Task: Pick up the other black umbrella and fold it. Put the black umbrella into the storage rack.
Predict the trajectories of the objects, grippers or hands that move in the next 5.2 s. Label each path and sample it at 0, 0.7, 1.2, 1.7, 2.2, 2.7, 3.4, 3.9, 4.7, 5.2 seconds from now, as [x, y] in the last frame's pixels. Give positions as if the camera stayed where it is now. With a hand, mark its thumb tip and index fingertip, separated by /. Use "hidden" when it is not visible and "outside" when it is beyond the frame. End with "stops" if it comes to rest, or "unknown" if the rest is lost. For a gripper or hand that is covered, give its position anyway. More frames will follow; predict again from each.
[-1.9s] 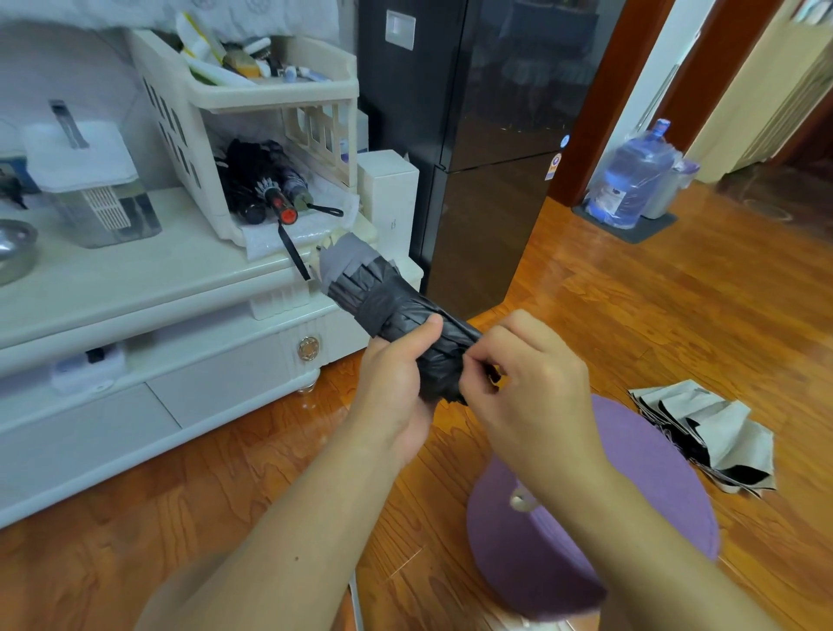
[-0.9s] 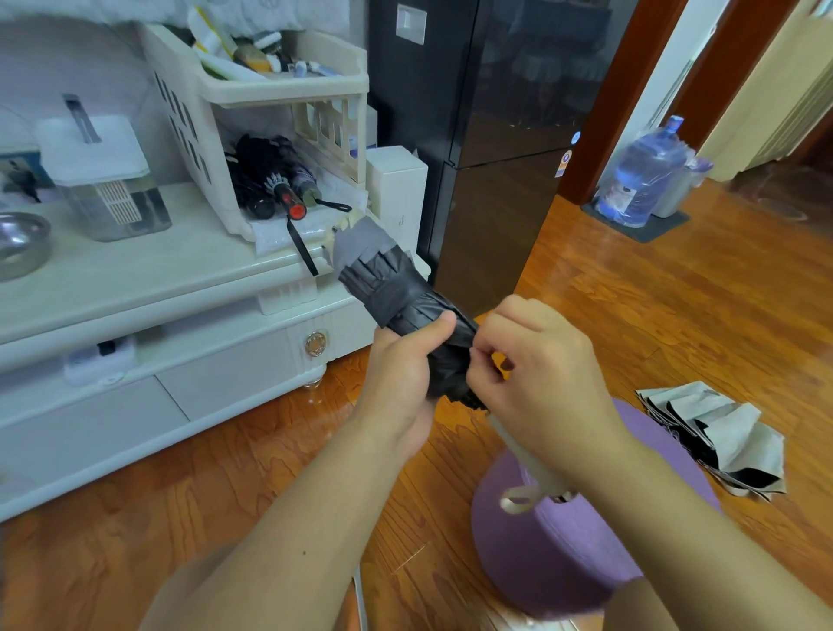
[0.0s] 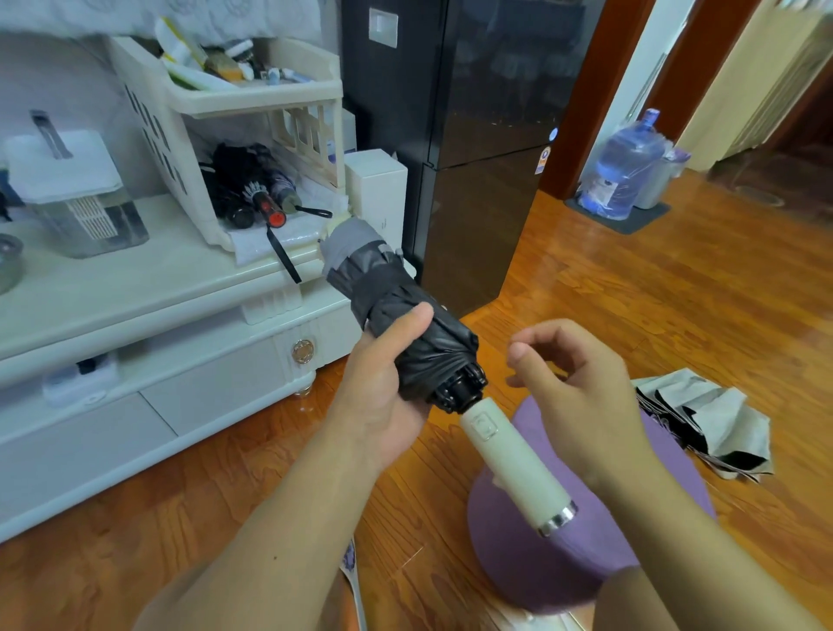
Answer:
black folding umbrella with cream handle: [429, 354] [450, 359] [447, 358] [446, 357] [449, 362] [450, 364] [438, 351] [409, 353] [390, 303] [276, 157]
left hand: [442, 318]/[440, 306] [454, 363]/[463, 311] [448, 357]/[453, 309] [452, 361]/[458, 310] [450, 358]/[464, 318] [450, 359]/[460, 316] [451, 367]/[452, 310] [414, 294]/[427, 308] [390, 326]/[385, 291] [274, 334]/[276, 315]
right hand: [512, 347]/[508, 353] [500, 359]/[496, 359] [496, 358]/[492, 360] [481, 362]/[485, 356] [503, 355]/[515, 352] [486, 354]/[489, 364] [475, 347]/[474, 345] [438, 401]/[413, 372] [409, 369]/[427, 368] [295, 202]/[307, 192]

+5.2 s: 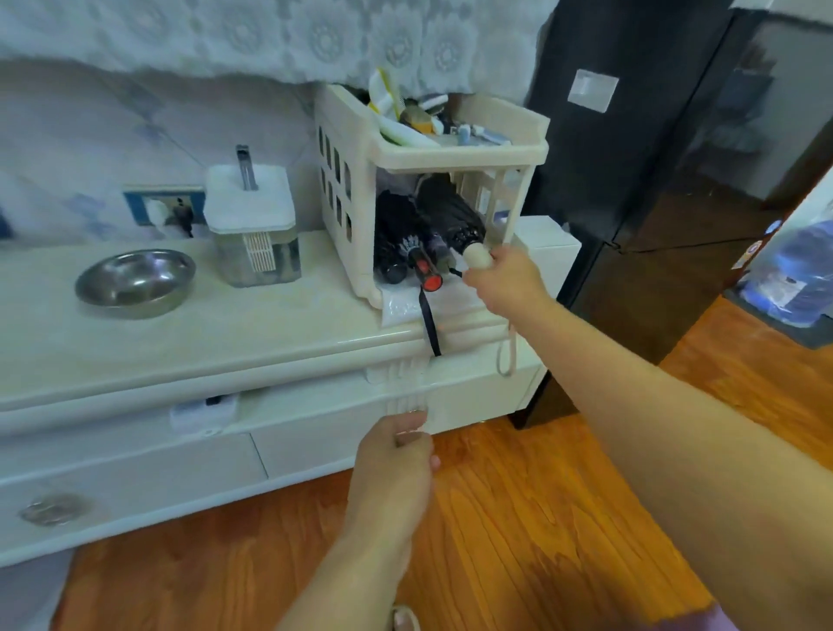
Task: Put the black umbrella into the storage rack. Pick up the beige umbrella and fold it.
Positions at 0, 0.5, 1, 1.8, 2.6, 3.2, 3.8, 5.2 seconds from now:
left hand: [420, 440]/[424, 412] [492, 427]/[491, 395] outside outside outside outside outside unknown
right hand: [464, 273]/[477, 262] [488, 270]/[490, 262] outside outside unknown

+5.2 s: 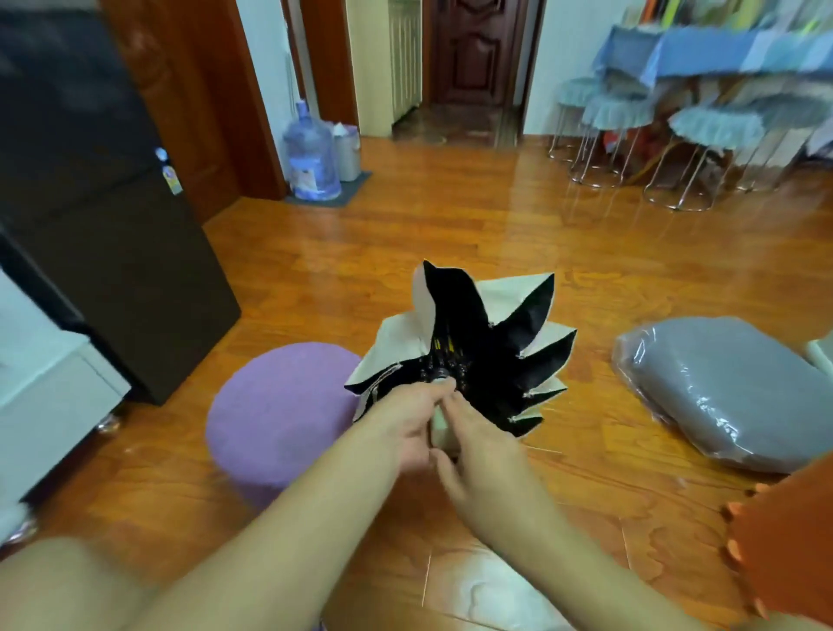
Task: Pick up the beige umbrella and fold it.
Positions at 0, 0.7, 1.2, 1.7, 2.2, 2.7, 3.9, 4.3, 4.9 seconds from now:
beige umbrella with black lining: [456, 354] [310, 309] [242, 303] [301, 411] [282, 408] [280, 405] [282, 401] [271, 396] [273, 402]
left hand: [460, 385]/[463, 396] [219, 328]/[229, 320] [131, 324]/[137, 285] [218, 425]/[215, 411] [241, 463]/[222, 412] [244, 410]/[220, 367] [232, 440]/[252, 426] [223, 416]/[241, 398] [214, 431]/[235, 419]
right hand: [434, 446]/[425, 412] [423, 275]/[429, 246] [361, 293]/[371, 285] [366, 386]/[375, 385] [343, 392]/[345, 369] [331, 377]/[321, 359] [315, 334]/[326, 312] [332, 373]/[320, 369] [350, 387]/[336, 385]

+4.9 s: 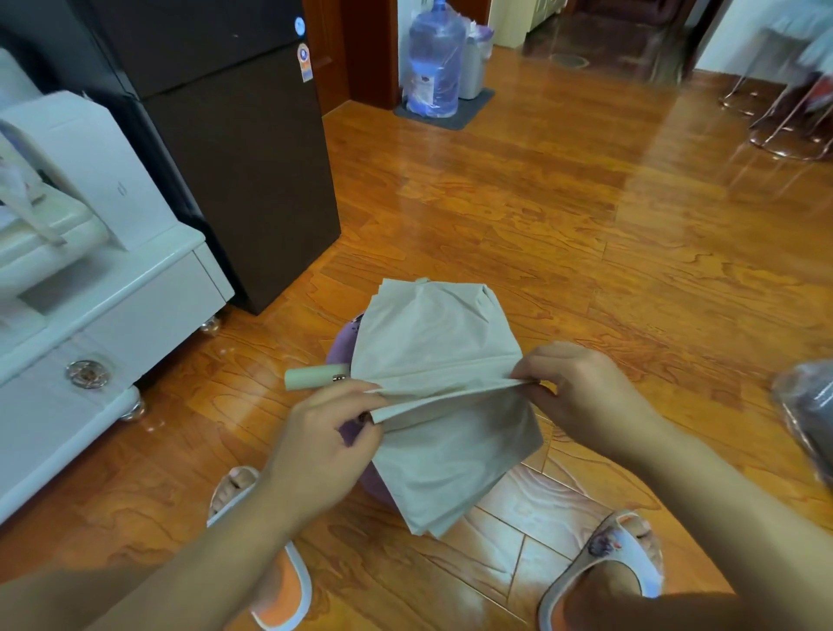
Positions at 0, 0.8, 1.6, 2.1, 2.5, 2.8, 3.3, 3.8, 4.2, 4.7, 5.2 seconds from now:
beige umbrella with black lining: [436, 390] [435, 392] [440, 398] [443, 381] [439, 379] [442, 377] [441, 376] [441, 376] [442, 375] [435, 380] [441, 367]
left hand: [372, 417]/[393, 404] [375, 433]/[417, 399] [361, 356]/[407, 350] [441, 387]/[424, 346] [402, 353]/[408, 360] [402, 353]/[412, 359] [403, 349]/[411, 356] [413, 356]/[417, 364] [386, 344]/[411, 324] [368, 319]/[401, 318] [426, 388]/[423, 371]
right hand: [528, 391]/[513, 385] [522, 385]/[510, 381] [517, 418]/[540, 413] [513, 343]/[513, 335] [507, 345]/[511, 333] [519, 372]/[522, 358] [509, 366]/[509, 358] [489, 387]/[502, 284] [506, 345]/[500, 342] [509, 437]/[526, 445] [524, 378]/[517, 380]

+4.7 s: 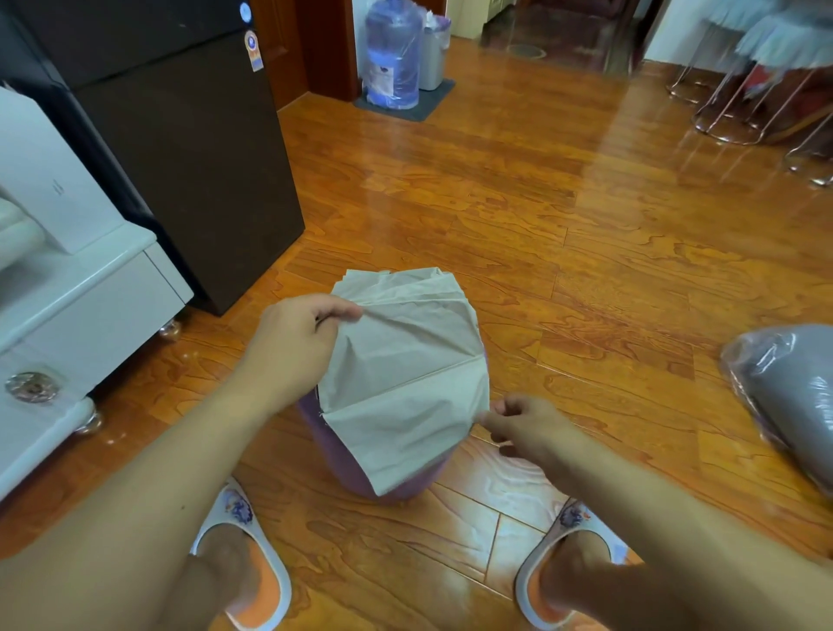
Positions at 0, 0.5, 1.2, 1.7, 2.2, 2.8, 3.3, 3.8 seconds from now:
beige umbrella with black lining: [398, 367] [403, 353] [400, 367] [396, 336] [398, 336] [391, 338] stops
left hand: [326, 309]/[360, 306] [386, 373]/[384, 357] [328, 331]/[363, 313] [400, 395]/[381, 368] [371, 364]/[361, 383] [381, 372]/[374, 385] [295, 299]/[305, 293] [309, 393]/[299, 360]
right hand: [475, 418]/[491, 424] [486, 359]/[480, 362] [469, 408]/[474, 409] [472, 326]/[475, 323] [501, 320]/[497, 304] [450, 394]/[431, 298] [446, 323]/[459, 330] [449, 309]/[448, 306]

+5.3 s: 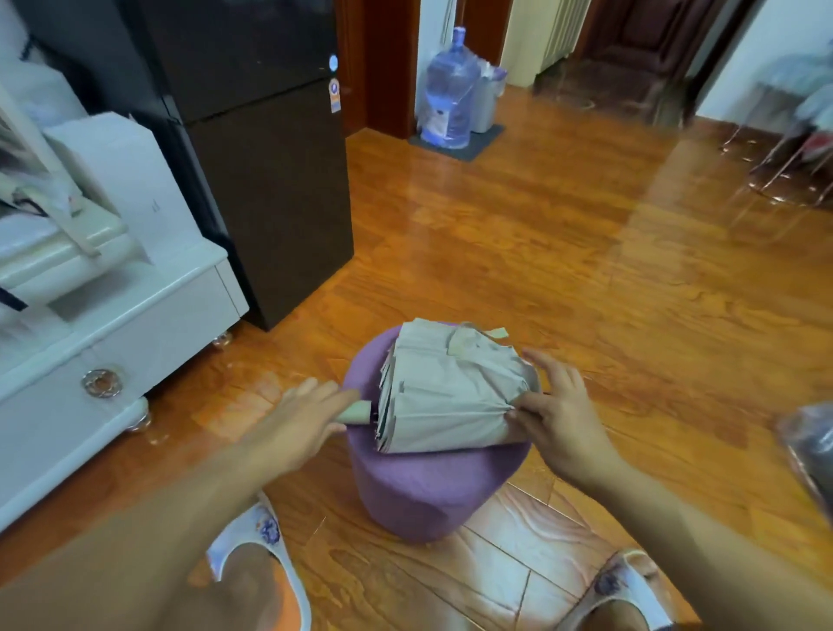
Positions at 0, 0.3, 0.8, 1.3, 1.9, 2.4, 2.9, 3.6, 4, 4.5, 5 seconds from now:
beige umbrella with black lining: [445, 393] [447, 394] [454, 382] [460, 380] [463, 385] [465, 382] [467, 379] [468, 382] [471, 384] [446, 380] [435, 380]
left hand: [343, 427]/[358, 396] [363, 433]/[379, 391] [452, 454]/[454, 385] [455, 414]/[456, 374] [453, 415]/[443, 374] [454, 390]/[442, 381] [460, 394]/[448, 383] [458, 419]/[446, 409] [459, 431]/[451, 419] [453, 365]/[441, 357] [348, 412]/[353, 398]
right hand: [510, 416]/[511, 420] [504, 417]/[510, 427] [508, 380]/[508, 377] [517, 379]/[521, 385] [522, 386]/[529, 386] [524, 382]/[533, 380] [523, 374]/[528, 376] [517, 390]/[521, 394] [526, 403]/[517, 395] [485, 389]/[485, 383] [473, 422]/[474, 377]

